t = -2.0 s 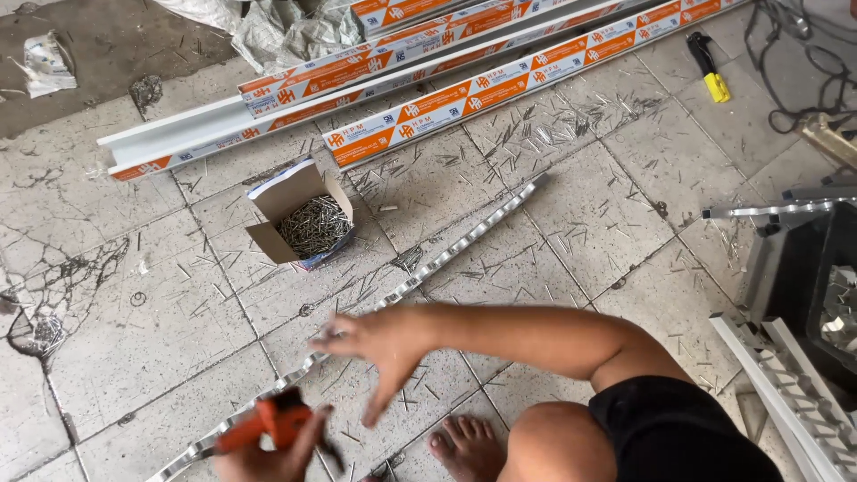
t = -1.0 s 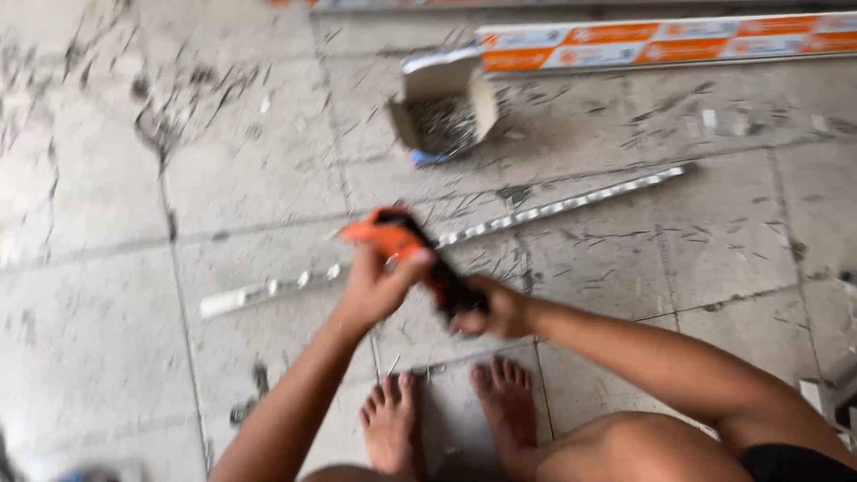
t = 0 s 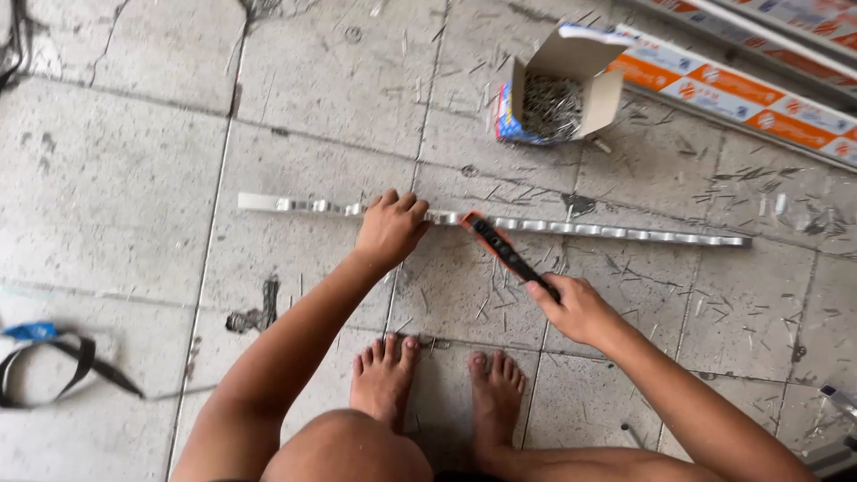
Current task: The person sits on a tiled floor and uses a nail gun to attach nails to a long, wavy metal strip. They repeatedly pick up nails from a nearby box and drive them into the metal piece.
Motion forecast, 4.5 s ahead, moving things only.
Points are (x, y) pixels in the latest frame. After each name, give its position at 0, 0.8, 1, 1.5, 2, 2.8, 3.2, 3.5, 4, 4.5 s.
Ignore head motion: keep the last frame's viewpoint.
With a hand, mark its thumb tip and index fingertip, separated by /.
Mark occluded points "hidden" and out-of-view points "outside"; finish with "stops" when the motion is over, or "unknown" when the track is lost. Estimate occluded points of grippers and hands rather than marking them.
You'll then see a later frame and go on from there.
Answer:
orange and black hand rivet gun: (506, 253) (523, 236) (533, 247) (517, 240) (500, 276) (507, 280) (518, 284) (519, 277) (513, 287) (521, 283)
long wavy metal strip: (497, 224) (482, 226) (475, 226) (463, 220) stops
left hand: (426, 227)/(420, 214) (432, 230)/(424, 222) (432, 230)/(423, 219) (446, 238)/(439, 189) (496, 270)/(509, 275) (488, 238)/(511, 268) (489, 231)/(515, 261) (492, 232)/(519, 261) (478, 226)/(518, 262) (497, 230)/(510, 258)
right hand: (532, 286)/(543, 310) (537, 254)/(574, 285) (550, 257)/(564, 293) (541, 263)/(554, 296) (514, 331)/(527, 328) (524, 330)/(527, 330) (531, 347)/(542, 341) (547, 344)/(549, 340) (526, 340)/(536, 341) (568, 353)/(567, 343)

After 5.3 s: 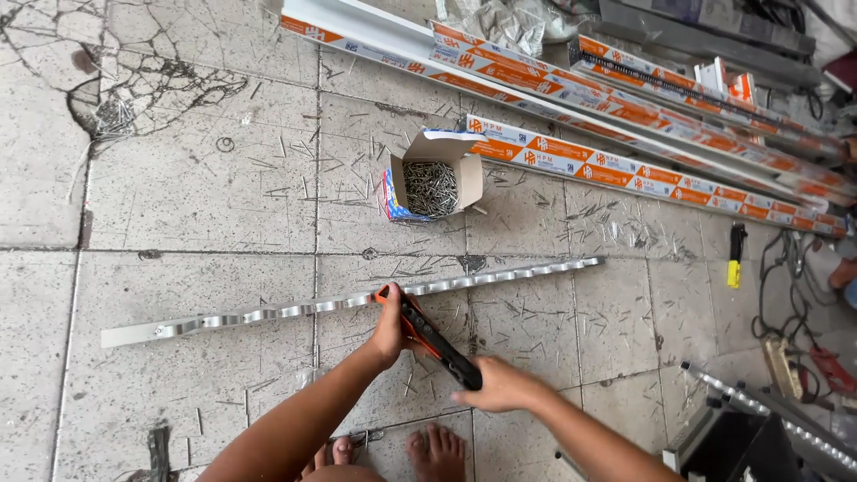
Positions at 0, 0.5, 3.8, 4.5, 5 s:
orange and black hand rivet gun: (426, 336) (428, 343) (306, 361) (313, 359) (321, 333)
left hand: (386, 284)/(422, 308) (397, 293)/(413, 309) (354, 398)/(318, 328) (319, 393)/(300, 380) (309, 367)/(299, 370)
right hand: (461, 398)/(478, 392) (482, 401)/(488, 399) unknown

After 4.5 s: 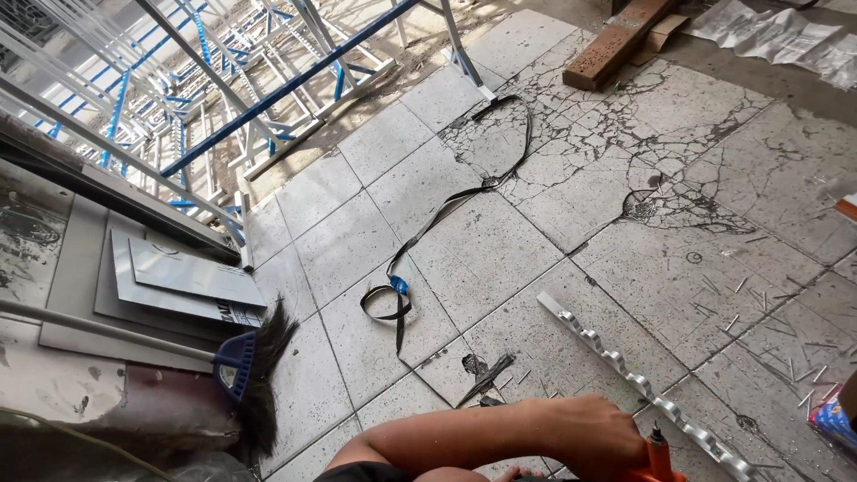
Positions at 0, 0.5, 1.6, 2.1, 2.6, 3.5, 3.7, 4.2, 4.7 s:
orange and black hand rivet gun: (651, 463) (667, 465) (672, 462) (656, 410) (661, 445) outside outside stops
left hand: outside/(626, 466) (635, 473)/(625, 468) outside/(642, 461) (679, 450)/(650, 412) (653, 466)/(630, 445) outside outside outside outside

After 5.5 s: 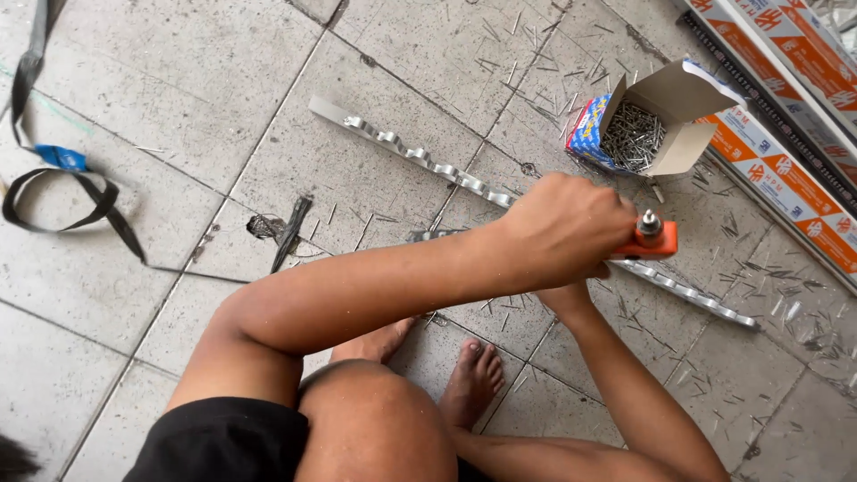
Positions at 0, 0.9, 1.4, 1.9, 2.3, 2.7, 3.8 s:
orange and black hand rivet gun: (624, 245) (521, 263) (531, 252) (527, 248) (527, 263) (525, 260) (543, 268)
left hand: (597, 257)/(594, 229) (469, 237)/(475, 195) (461, 243)/(474, 202) (528, 191)/(539, 225) (518, 195)/(538, 246) (509, 189)/(540, 248) (524, 188)/(535, 233)
right hand: (507, 312)/(507, 274) (536, 298)/(513, 317) (545, 280)/(536, 308) (522, 293)/(535, 300) (542, 336)/(545, 323) (507, 310)/(526, 314) (564, 333)/(563, 334)

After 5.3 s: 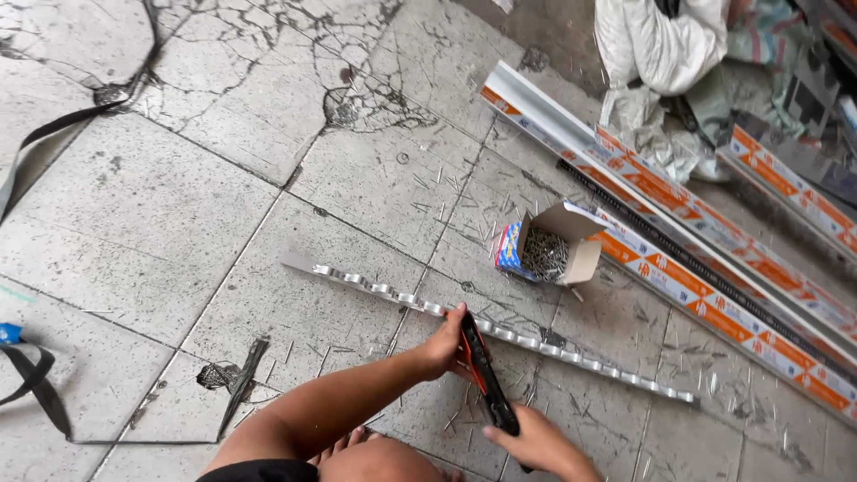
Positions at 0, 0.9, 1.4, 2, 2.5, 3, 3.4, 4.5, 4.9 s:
orange and black hand rivet gun: (482, 371) (485, 365) (505, 375) (495, 356) (497, 367) (497, 369) (484, 361) (450, 368) (457, 375)
small silver rivet: hidden hidden hidden hidden hidden hidden hidden (545, 263) (535, 341)
left hand: (459, 299)/(481, 346) (471, 300)/(486, 344) (482, 303)/(494, 344) (478, 295)/(496, 334) (483, 301)/(499, 340) (508, 337)/(502, 343) (499, 394)/(491, 343) (443, 382)/(450, 352) (443, 393)/(450, 363)
right hand: (490, 433)/(507, 435) (480, 415)/(491, 415) (517, 435)/(520, 435) (494, 401)/(506, 414) (487, 421)/(508, 422) (496, 432)/(499, 431) (538, 433)/(540, 433) (553, 265)/(551, 264) (539, 336)/(534, 342)

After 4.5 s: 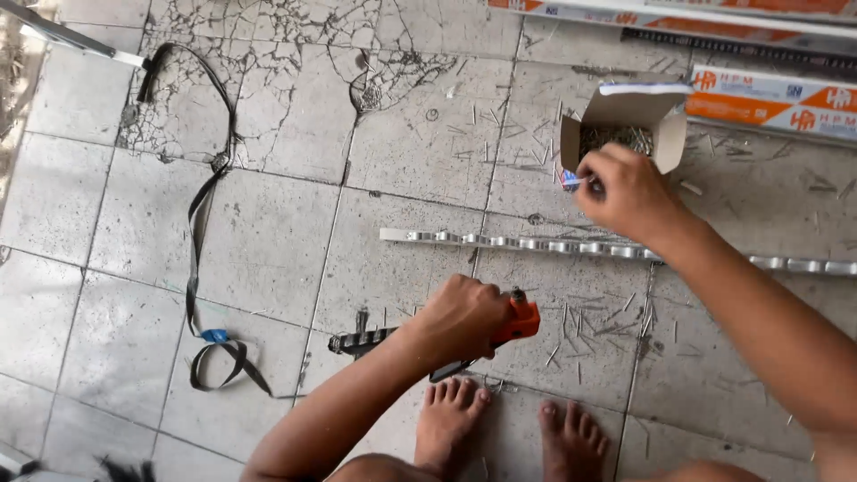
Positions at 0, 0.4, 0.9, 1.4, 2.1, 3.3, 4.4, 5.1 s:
orange and black hand rivet gun: (493, 327) (498, 334) (497, 341) (552, 257) (614, 282) (557, 296) (561, 298) (566, 297)
small silver rivet: (578, 182) (516, 293) (515, 306) hidden hidden hidden hidden hidden
left hand: (488, 342)/(491, 311) (486, 353)/(486, 323) (477, 350)/(482, 330) (563, 299)/(530, 249) (598, 308)/(572, 278) (532, 245)/(559, 273) (512, 246)/(555, 274) (516, 248)/(560, 273)
right hand: (588, 182)/(588, 181) (518, 287)/(515, 294) (514, 296)/(521, 298) (501, 331)/(510, 337) (545, 368)/(548, 352) (567, 345)/(590, 359) (572, 352)/(593, 353) (585, 347)/(598, 353)

